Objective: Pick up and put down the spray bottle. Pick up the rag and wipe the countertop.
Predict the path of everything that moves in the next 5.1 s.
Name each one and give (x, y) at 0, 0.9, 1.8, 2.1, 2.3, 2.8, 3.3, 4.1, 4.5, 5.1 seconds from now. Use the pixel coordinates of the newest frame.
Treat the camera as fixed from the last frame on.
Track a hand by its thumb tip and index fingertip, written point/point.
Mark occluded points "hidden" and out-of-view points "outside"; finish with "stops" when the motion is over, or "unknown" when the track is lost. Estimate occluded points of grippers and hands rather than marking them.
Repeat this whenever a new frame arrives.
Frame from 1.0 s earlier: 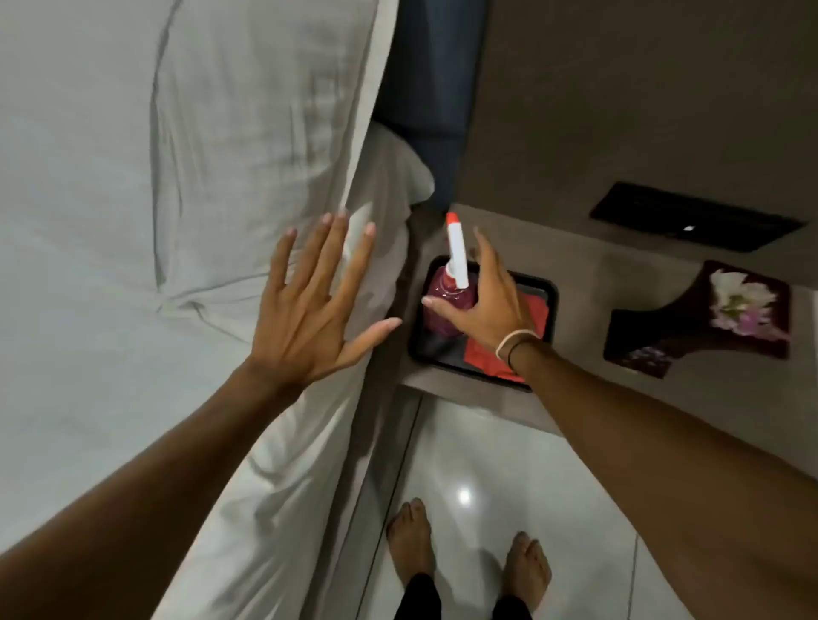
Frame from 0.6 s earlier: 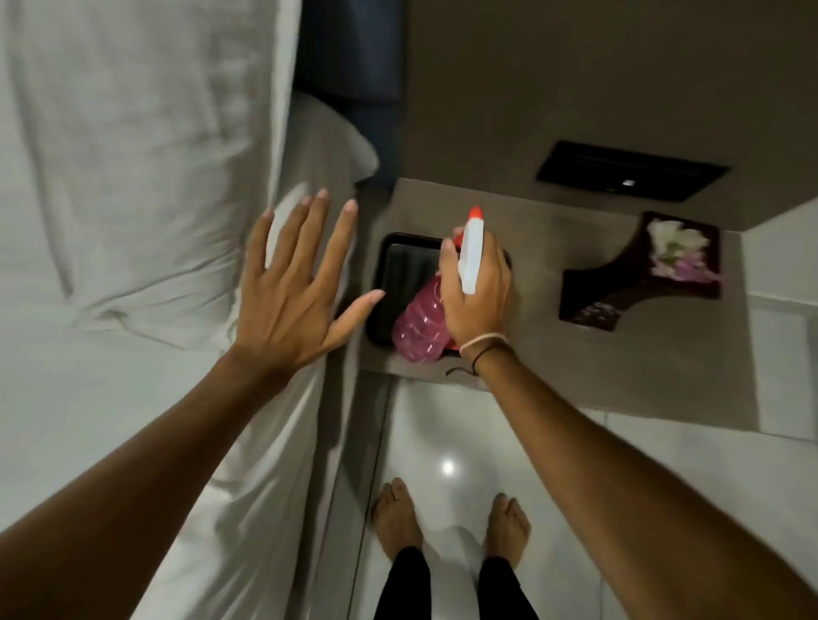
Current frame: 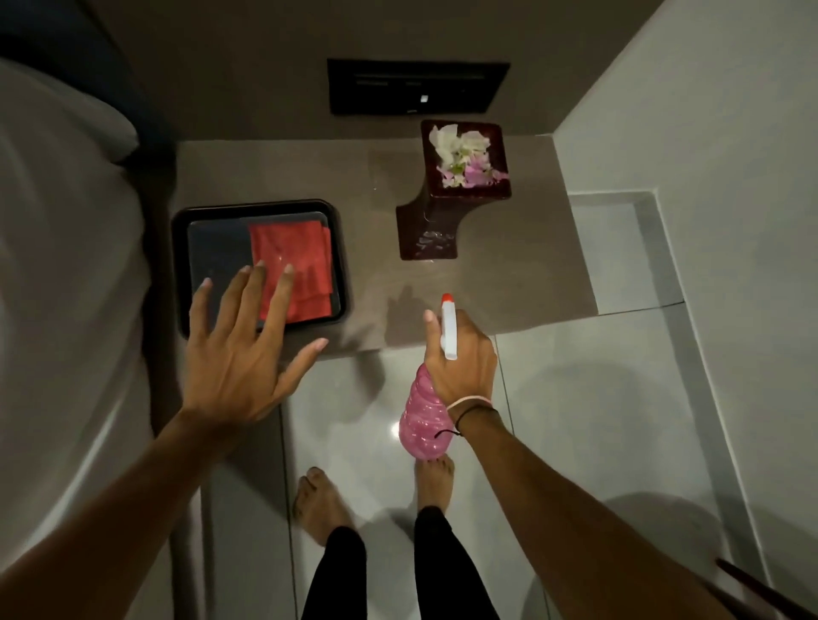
pink spray bottle: (433, 390) (144, 242) (174, 231) stops
red folded rag: (291, 268) (291, 268) (303, 267) (307, 266) (361, 292) (455, 346) (492, 309) (457, 277) (437, 257) (451, 274)
left hand: (315, 335)/(276, 264) (84, 333)/outside (287, 275)/(256, 283) (303, 272)/(294, 270) (338, 299)/(339, 281) (518, 192)/(496, 120) (517, 150)/(510, 112) (511, 128)/(506, 99) (514, 128)/(507, 98) (508, 129)/(506, 91)
right hand: (433, 312)/(438, 325) (60, 196)/(123, 176) (383, 307)/(393, 276) (388, 283)/(394, 272) (427, 271)/(378, 283) (475, 340)/(458, 319) (502, 299)/(487, 288) (456, 297)/(482, 255) (407, 275)/(420, 235) (417, 291)/(430, 253)

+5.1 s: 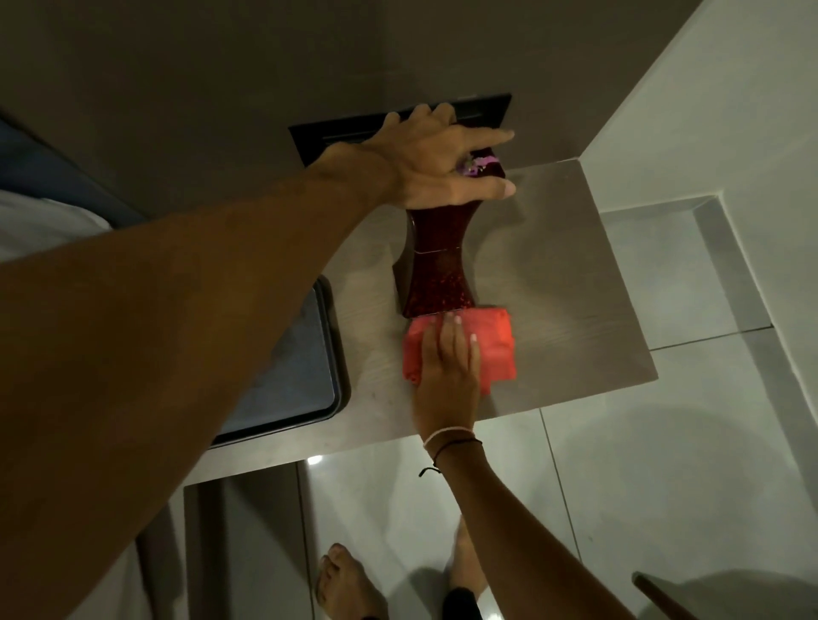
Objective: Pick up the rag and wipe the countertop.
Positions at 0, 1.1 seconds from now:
red folded rag: (461, 346) (325, 369)
left hand: (506, 189)/(503, 135) (293, 367)/(296, 363)
right hand: (422, 370)/(435, 324) (332, 376)/(336, 332)

